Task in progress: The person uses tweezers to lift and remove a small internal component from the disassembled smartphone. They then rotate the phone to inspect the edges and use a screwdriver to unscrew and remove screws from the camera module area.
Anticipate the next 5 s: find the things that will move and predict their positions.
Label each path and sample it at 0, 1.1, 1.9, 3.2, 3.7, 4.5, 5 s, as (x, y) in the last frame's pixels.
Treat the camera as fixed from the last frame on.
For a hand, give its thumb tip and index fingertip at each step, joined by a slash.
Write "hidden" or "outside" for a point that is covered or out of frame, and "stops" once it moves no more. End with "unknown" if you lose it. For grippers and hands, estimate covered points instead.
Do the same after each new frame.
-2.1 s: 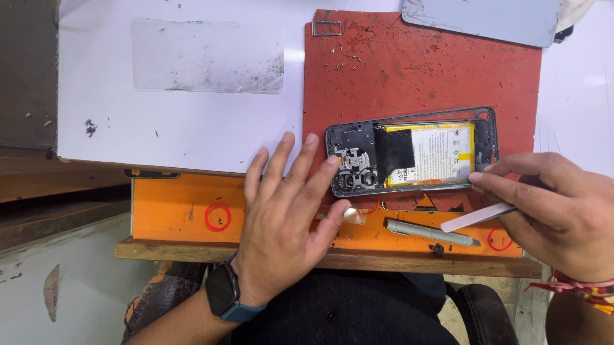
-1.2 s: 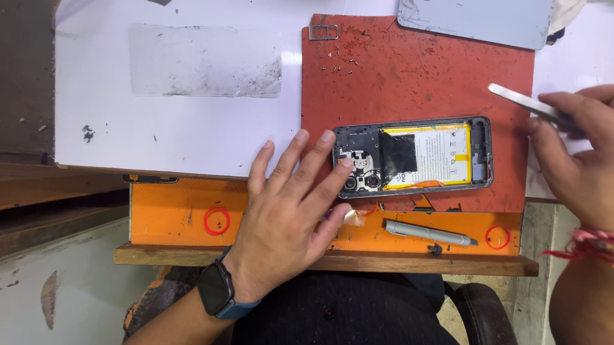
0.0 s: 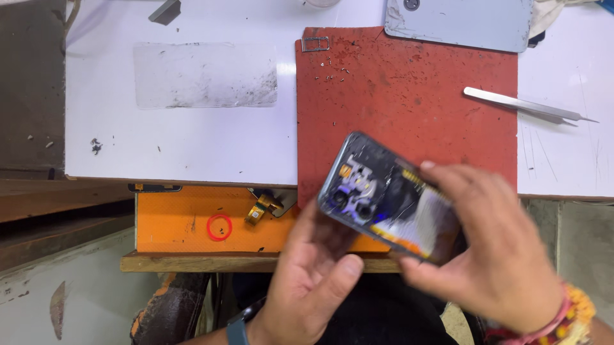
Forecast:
opened smartphone with exposed battery: (391, 199) (378, 274) (356, 215) (381, 287) (381, 281) (385, 269) (372, 222)
left hand: (354, 264)/(338, 190) (364, 256)/(388, 240) (292, 204)/(310, 174) (373, 274)/(388, 263) (354, 276)/(364, 274) (351, 290)/(364, 279) (354, 257)/(361, 239)
right hand: (413, 254)/(435, 169) (429, 237)/(412, 221) (426, 250)/(407, 230) (416, 269)/(407, 253) (425, 268)/(415, 250) (409, 284)/(399, 270) (436, 255)/(407, 233)

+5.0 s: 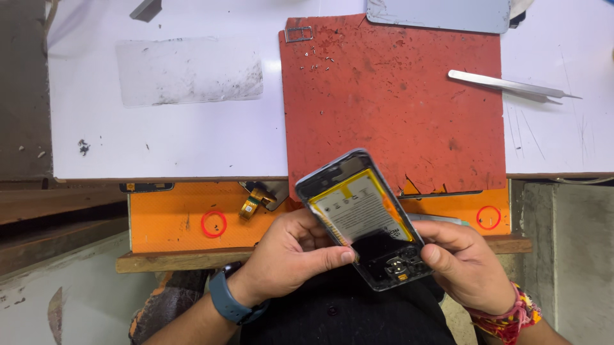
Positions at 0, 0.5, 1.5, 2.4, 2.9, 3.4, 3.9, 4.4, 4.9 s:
opened smartphone with exposed battery: (365, 220) (360, 235) (360, 237) (377, 262) (368, 188) (362, 171) (358, 169) stops
left hand: (346, 255)/(353, 238) (334, 247)/(333, 223) (236, 192)/(347, 197) (309, 282)/(349, 230) (316, 236)/(336, 217) (305, 214)/(340, 204) (291, 214)/(303, 167) (309, 223)/(298, 161) (309, 223)/(299, 165)
right hand: (430, 250)/(402, 229) (438, 260)/(426, 231) (425, 260)/(417, 259) (470, 257)/(467, 234) (456, 207)/(463, 199) (436, 197)/(434, 185) (427, 200)/(425, 184) outside outside

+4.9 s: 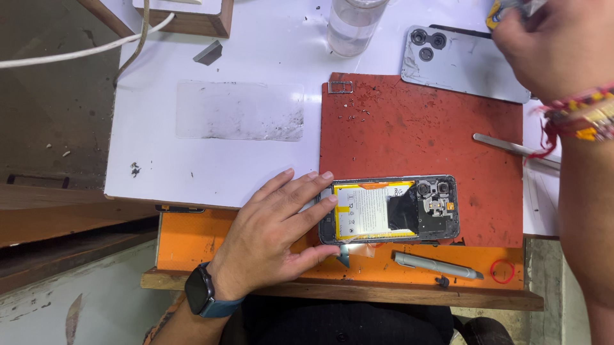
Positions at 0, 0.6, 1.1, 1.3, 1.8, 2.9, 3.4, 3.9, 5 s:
silver precision screwdriver with yellow band: (528, 8) (450, 82) (435, 91) (438, 91) (437, 99) (431, 122) (461, 130) (494, 187) (483, 188)
tiny screw: hidden hidden (365, 124) (364, 123) (357, 139) (351, 147) (374, 154) (431, 187) (427, 190)
left hand: (338, 257)/(335, 201) (335, 256)/(334, 203) (335, 259)/(333, 203) (329, 227)/(329, 191) (355, 155)/(354, 135) (348, 158)/(348, 152) (358, 178)/(359, 123) (364, 194)/(364, 135) (365, 192)/(367, 137)
right hand: (508, 21)/(510, 29) (444, 85)/(442, 72) (424, 96)/(424, 84) (428, 95)/(427, 85) (430, 97)/(428, 95) (420, 128)/(427, 123) (472, 126)/(459, 113) (486, 187)/(507, 163) (475, 196)/(485, 171)

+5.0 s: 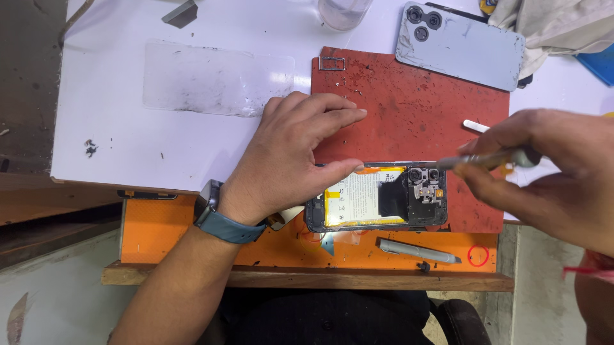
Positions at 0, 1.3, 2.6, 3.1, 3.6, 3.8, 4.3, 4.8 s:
silver precision screwdriver with yellow band: (480, 161) (469, 147) (437, 134) (436, 141) (434, 146) (461, 151) (510, 164) (506, 163)
tiny screw: hidden hidden (353, 144) (354, 147) (356, 148) (380, 150) (445, 164) (445, 165)
left hand: (358, 172)/(362, 115) (337, 137)/(355, 114) (349, 156)/(352, 139) (350, 157)/(348, 152) (351, 158)/(349, 153) (352, 162)/(356, 137) stops
right hand: (465, 173)/(475, 149) (450, 168)/(461, 138) (427, 139)/(464, 112) (425, 147)/(466, 126) (417, 152)/(460, 136) (445, 159)/(487, 137) (493, 171)/(525, 149) (492, 170)/(515, 146)

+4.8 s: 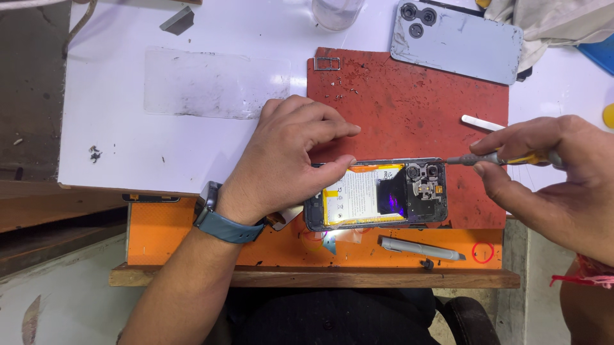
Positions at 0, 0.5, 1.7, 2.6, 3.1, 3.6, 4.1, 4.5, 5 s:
silver precision screwdriver with yellow band: (501, 159) (498, 150) (497, 152) (428, 76) (433, 115) (433, 126) (432, 127) (430, 132) (443, 134)
tiny screw: hidden hidden hidden (352, 87) (344, 125) (348, 133) (349, 135) (348, 138) (357, 138)
left hand: (350, 162)/(351, 136) (349, 162)/(352, 137) (350, 159)/(351, 135) (332, 129)/(337, 86) (340, 133)/(344, 111) (345, 142)/(346, 136) (346, 145)/(346, 137) (344, 147)/(344, 139) (348, 159)/(352, 121)
right hand: (487, 167)/(509, 142) (475, 158)/(487, 140) (463, 157)/(487, 135) (418, 85)/(452, 53) (426, 117)/(464, 92) (421, 128)/(463, 105) (420, 130)/(461, 107) (415, 136)/(456, 116) (432, 137)/(476, 115)

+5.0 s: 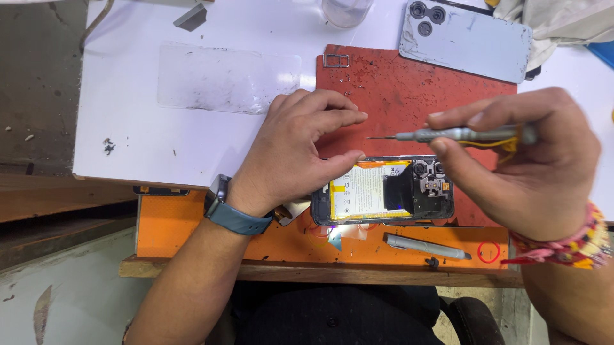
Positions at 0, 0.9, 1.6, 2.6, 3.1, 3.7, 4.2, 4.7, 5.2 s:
silver precision screwdriver with yellow band: (455, 135) (528, 160) (514, 145) (517, 149) (532, 117) (435, 76) (442, 110) (446, 115) (444, 125)
tiny screw: (367, 138) (452, 162) (452, 161) (453, 161) hidden hidden hidden hidden hidden
tiny screw: hidden hidden hidden hidden hidden (362, 85) (357, 129) stops
left hand: (357, 159)/(361, 121) (359, 162)/(362, 126) (358, 162)/(363, 128) (358, 162)/(362, 126) (349, 140)/(353, 73) (346, 130)/(350, 85) (356, 142)/(358, 133) stops
right hand: (443, 137)/(488, 116) (515, 161)/(544, 139) (497, 157)/(523, 121) (497, 156)/(514, 125) (504, 124)/(540, 79) (418, 80)/(455, 46) (434, 113)/(472, 83) (437, 114)/(474, 90) (431, 130)/(471, 106)

